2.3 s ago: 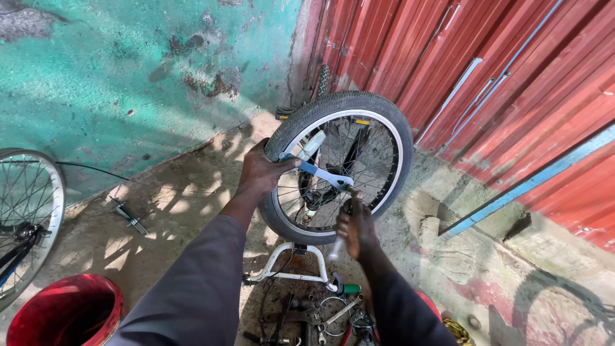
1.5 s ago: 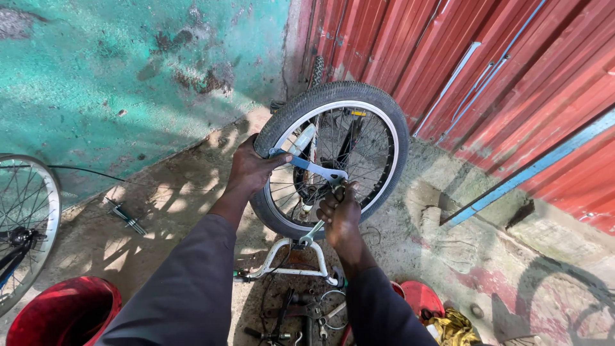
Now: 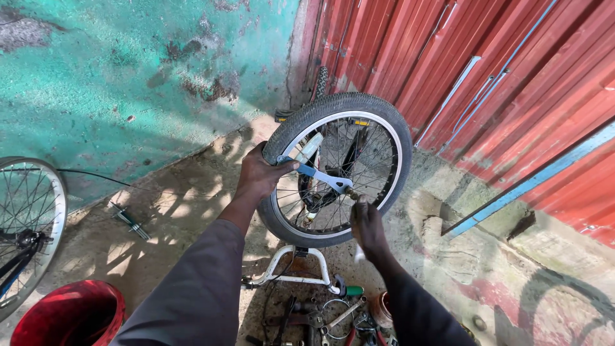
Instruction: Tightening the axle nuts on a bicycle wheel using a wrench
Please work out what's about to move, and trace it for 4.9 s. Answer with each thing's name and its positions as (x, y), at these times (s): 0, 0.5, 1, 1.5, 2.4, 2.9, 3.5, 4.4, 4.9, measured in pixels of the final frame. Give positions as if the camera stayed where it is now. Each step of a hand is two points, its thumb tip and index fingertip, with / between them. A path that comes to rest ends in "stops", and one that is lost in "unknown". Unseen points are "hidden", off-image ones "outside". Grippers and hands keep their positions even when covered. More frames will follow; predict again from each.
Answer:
silver combination wrench: (359, 233) (311, 206) (317, 218) (356, 213) (326, 229) (349, 214) (361, 226) (341, 218) (381, 206)
right hand: (362, 201)/(349, 226) (354, 194)/(345, 193) (361, 194)/(343, 197) (349, 193)/(351, 214) (357, 199)/(344, 204) (348, 196)/(338, 218) (358, 202)/(348, 223) (356, 196)/(340, 217) (354, 203)/(367, 204)

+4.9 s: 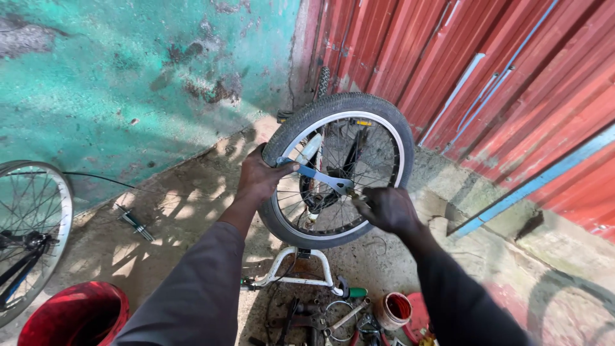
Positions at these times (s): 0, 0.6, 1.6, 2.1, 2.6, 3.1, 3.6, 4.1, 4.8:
silver combination wrench: (384, 207) (317, 219) (379, 220) (315, 212) (317, 203) (315, 208) (375, 196) (372, 229) (321, 229)
right hand: (356, 204)/(370, 205) (364, 198)/(344, 200) (366, 198)/(365, 217) (365, 199)/(345, 199) (363, 199)/(347, 196) (356, 197)/(345, 195) (353, 202)/(364, 201) (368, 197)/(361, 218) (361, 200)/(341, 207)

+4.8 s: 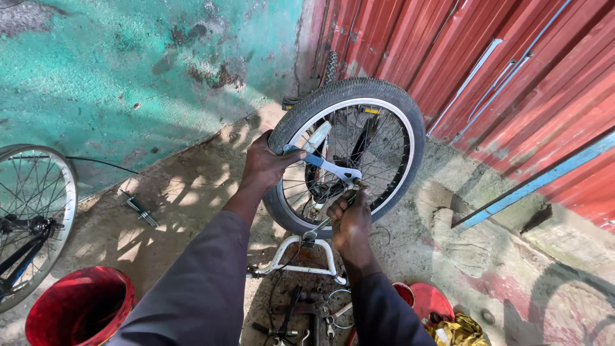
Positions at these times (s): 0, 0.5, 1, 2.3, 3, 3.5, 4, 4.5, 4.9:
silver combination wrench: (328, 219) (324, 211) (328, 216) (388, 217) (324, 209) (350, 214) (394, 197) (332, 226) (330, 216)
right hand: (369, 190)/(348, 197) (371, 189)/(352, 192) (372, 187)/(349, 195) (377, 188)/(375, 208) (369, 193)/(352, 189) (361, 185)/(351, 206) (364, 193)/(380, 198) (361, 200)/(343, 205) (368, 191)/(348, 196)

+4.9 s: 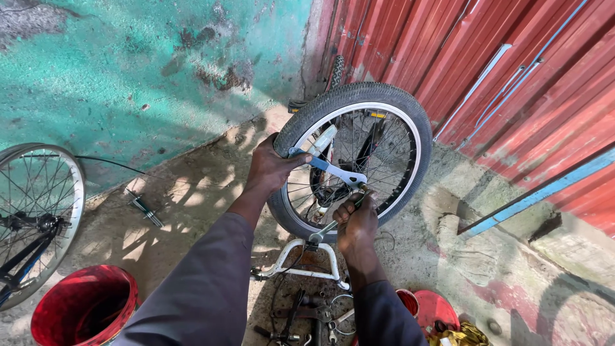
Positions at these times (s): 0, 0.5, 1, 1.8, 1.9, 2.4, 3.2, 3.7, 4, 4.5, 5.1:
silver combination wrench: (336, 221) (370, 215) (409, 213) (328, 211) (337, 223) (403, 169) (372, 212) (398, 163) (388, 225) (329, 213) (396, 199)
right hand: (375, 196)/(355, 200) (371, 191)/(360, 213) (398, 188)/(396, 206) (373, 196)/(355, 195) (373, 194)/(350, 204) (372, 194)/(386, 194) (375, 194)/(360, 214) (369, 197)/(387, 193) (381, 196)/(372, 211) (372, 198)/(355, 194) (372, 205)/(376, 194)

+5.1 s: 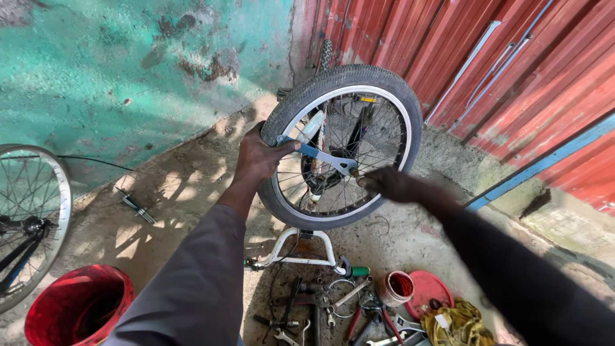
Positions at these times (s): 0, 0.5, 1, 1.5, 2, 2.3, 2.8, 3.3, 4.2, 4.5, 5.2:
silver combination wrench: (384, 185) (414, 180) (332, 212) (386, 181) (407, 184) (355, 214) (327, 210) (356, 144) (369, 196) (363, 214) (378, 203)
right hand: (361, 192)/(364, 181) (377, 172)/(376, 173) (363, 185)/(341, 187) (359, 183)/(365, 191) (372, 178)/(379, 184) (364, 187)/(348, 198) (362, 187)/(344, 185) (351, 173)/(359, 180) (359, 171)/(355, 197) (367, 178)/(348, 186) (352, 172)/(353, 195)

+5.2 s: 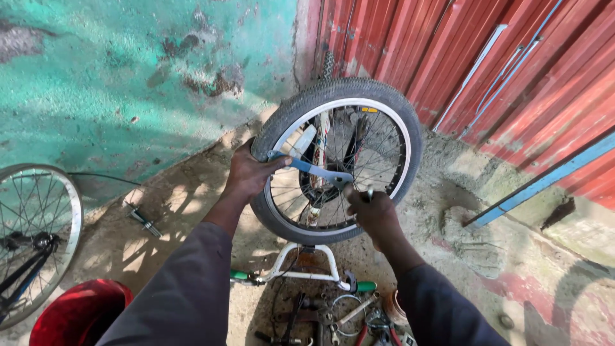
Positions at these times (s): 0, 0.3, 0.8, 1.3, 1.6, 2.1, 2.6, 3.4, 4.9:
blue-handled flat wrench: (310, 169) (310, 170) (310, 170) (310, 170) (309, 169) (308, 169) (309, 168) (301, 182) (296, 187)
silver combination wrench: (373, 219) (368, 209) (374, 219) (374, 214) (374, 222) (360, 200) (370, 206) (368, 253) (321, 322)
left hand: (291, 157)/(271, 151) (289, 158)/(271, 152) (290, 156)/(271, 152) (289, 157)/(270, 153) (289, 156)/(270, 152) (289, 157)/(270, 152) (291, 156)/(250, 131) (289, 182)/(300, 164) (309, 187)/(314, 175)
right hand: (345, 188)/(347, 212) (349, 198)/(364, 201) (359, 191)/(353, 204) (348, 200)/(350, 207) (351, 197)/(355, 194) (341, 190)/(353, 189) (351, 194)/(356, 196) (363, 236)/(358, 237) (311, 327)/(321, 326)

